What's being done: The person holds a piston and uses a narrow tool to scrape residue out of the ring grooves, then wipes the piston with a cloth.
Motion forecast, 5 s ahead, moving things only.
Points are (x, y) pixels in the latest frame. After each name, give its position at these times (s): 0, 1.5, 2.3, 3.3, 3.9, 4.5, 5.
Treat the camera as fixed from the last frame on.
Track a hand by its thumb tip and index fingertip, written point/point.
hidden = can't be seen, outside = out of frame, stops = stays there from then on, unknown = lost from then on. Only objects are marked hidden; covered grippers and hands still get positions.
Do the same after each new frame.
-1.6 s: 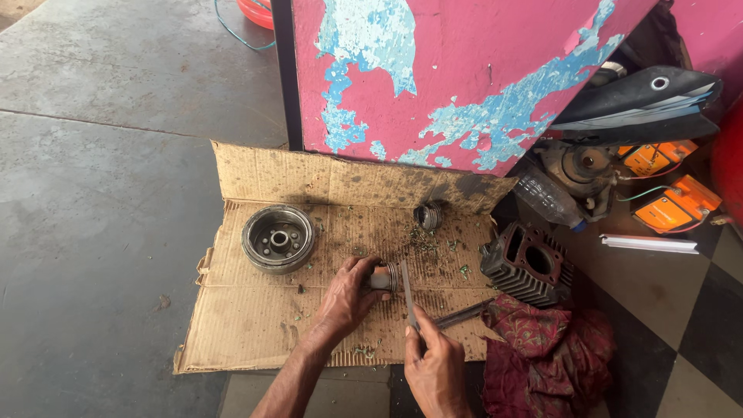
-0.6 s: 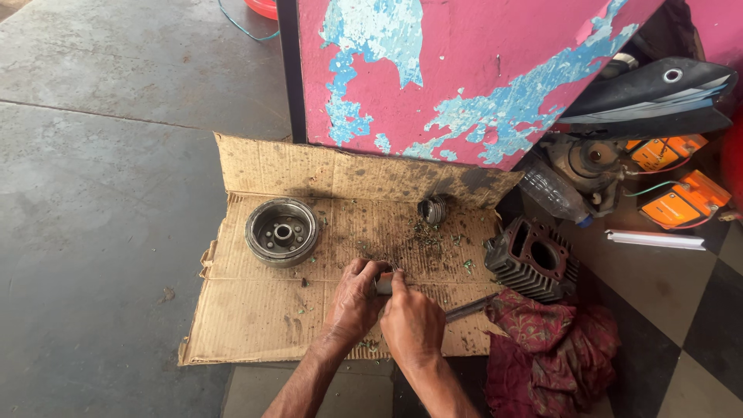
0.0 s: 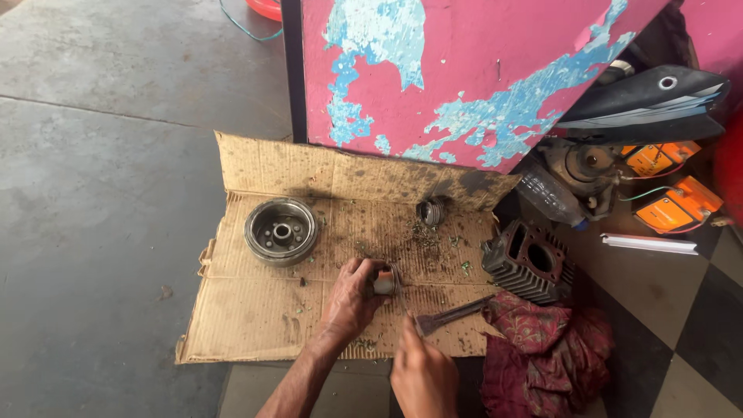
narrow flat metal blade: (403, 296) (399, 271) (396, 267) (427, 288) (397, 265) (401, 272) (398, 261)
right hand: (403, 340)/(407, 308) (398, 318)/(406, 285) (401, 301)/(405, 276) (432, 323)/(435, 299) (397, 303)/(404, 277) (401, 312)/(407, 282) (399, 287)/(403, 263)

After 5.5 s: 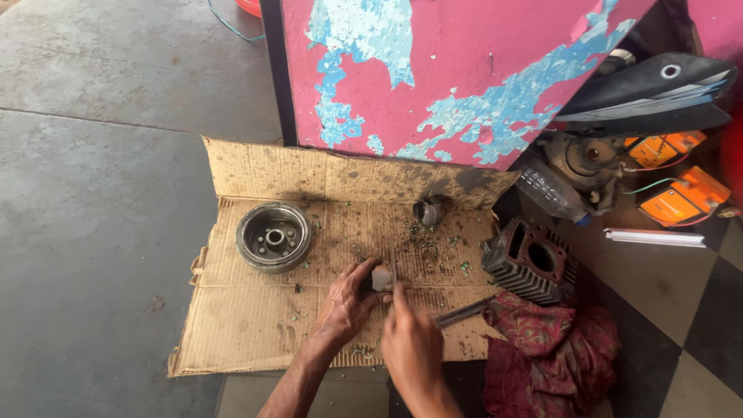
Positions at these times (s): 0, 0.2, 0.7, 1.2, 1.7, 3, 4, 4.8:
narrow flat metal blade: (395, 274) (427, 303) (409, 295) (401, 290) (399, 285) (397, 284) (436, 290) (396, 282)
right hand: (392, 310)/(399, 282) (429, 342)/(434, 315) (414, 329)/(419, 307) (407, 325)/(410, 300) (398, 326)/(406, 294) (396, 327)/(401, 296) (443, 326)/(446, 300) (392, 316)/(398, 291)

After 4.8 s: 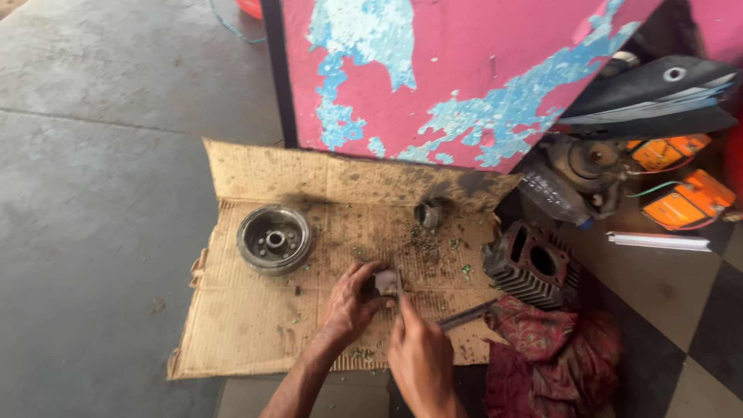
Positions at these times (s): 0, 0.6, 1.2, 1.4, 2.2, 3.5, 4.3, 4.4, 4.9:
narrow flat metal blade: (399, 284) (408, 290) (404, 293) (399, 271) (398, 285) (452, 303) (396, 268) (400, 274) (402, 275)
right hand: (396, 319)/(402, 293) (416, 322)/(418, 302) (411, 328)/(414, 304) (401, 312)/(405, 284) (403, 326)/(407, 293) (451, 338)/(457, 316) (402, 308)/(403, 279) (409, 322)/(411, 291) (411, 329)/(412, 296)

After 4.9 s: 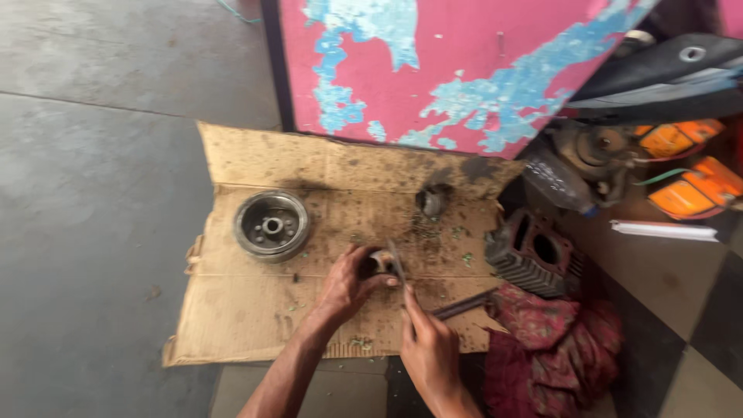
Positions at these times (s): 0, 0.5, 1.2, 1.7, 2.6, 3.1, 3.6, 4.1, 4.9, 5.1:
grey metal piston: (381, 262) (379, 264) (385, 267) (388, 268) (385, 267) (382, 265) (384, 267) (381, 274) (371, 272) (374, 280)
narrow flat metal blade: (397, 265) (389, 253) (421, 285) (412, 286) (399, 274) (399, 281) (452, 301) (439, 301) (421, 312) (419, 318)
left hand: (393, 283)/(377, 251) (394, 282)/(377, 252) (398, 290)/(384, 247) (398, 290)/(384, 251) (394, 290)/(379, 248) (394, 287)/(376, 248) (391, 286)/(375, 248) (384, 296)/(373, 253) (373, 296)/(364, 276) (375, 289)/(368, 288)
right hand: (406, 318)/(407, 285) (397, 291)/(397, 262) (428, 322)/(431, 300) (420, 322)/(425, 294) (405, 319)/(407, 288) (404, 333)/(407, 298) (449, 339)/(457, 315) (440, 337)/(447, 312) (419, 339)/(425, 313) (411, 316)/(415, 295)

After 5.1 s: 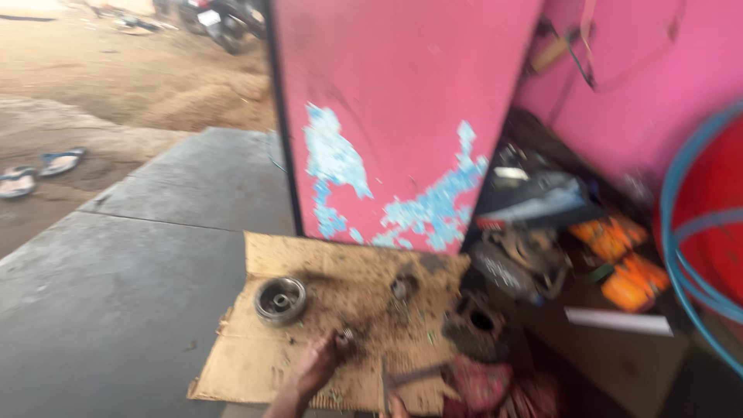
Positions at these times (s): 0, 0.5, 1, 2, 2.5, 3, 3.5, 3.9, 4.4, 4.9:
grey metal piston: (345, 339) (357, 351) (364, 356) (352, 343) (350, 343) (355, 342) (354, 343) (353, 347) (351, 346) (351, 338)
narrow flat metal blade: (385, 383) (367, 332) (377, 351) (367, 351) (366, 346) (364, 338) (364, 348) (363, 349) (377, 334) (363, 344)
left hand: (345, 346)/(340, 346) (350, 364)/(346, 349) (351, 369)/(355, 341) (350, 363)/(349, 328) (351, 360)/(346, 326) stops
right hand: (378, 380)/(384, 362) (369, 354)/(377, 346) (382, 374)/(383, 365) (370, 379)/(374, 363) (367, 375)/(375, 358) (367, 369)/(373, 351) (365, 376)/(372, 352) (367, 375)/(372, 354) (379, 361)/(382, 343) (365, 365)/(370, 351)

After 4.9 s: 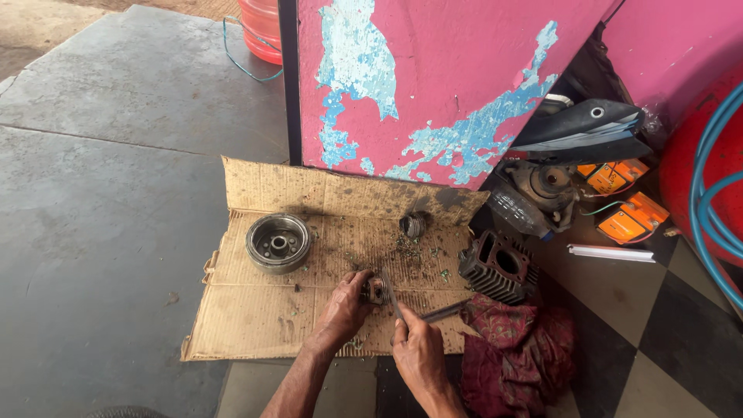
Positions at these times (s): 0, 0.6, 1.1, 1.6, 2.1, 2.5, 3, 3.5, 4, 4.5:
grey metal piston: (374, 289) (381, 286) (382, 280) stops
narrow flat metal blade: (392, 296) (392, 287) (394, 278) (394, 275) (393, 279) (394, 279) (395, 274) (394, 280) (394, 272) (399, 290)
left hand: (374, 307)/(370, 272) (377, 302)/(374, 264) (377, 295)/(375, 257) (376, 294)/(376, 259) (376, 294)/(375, 258) (383, 294)/(376, 262) (384, 293)/(378, 259) (383, 291)/(374, 258) (381, 296)/(375, 260) (388, 294)/(381, 264)
right hand: (398, 319)/(399, 302) (393, 314)/(396, 296) (391, 303)/(397, 284) (396, 300)/(400, 281) (396, 308)/(400, 286) (397, 313)/(401, 290) (400, 305)/(403, 281) (395, 307)/(400, 286) (397, 299)/(401, 280) (398, 326)/(404, 301)

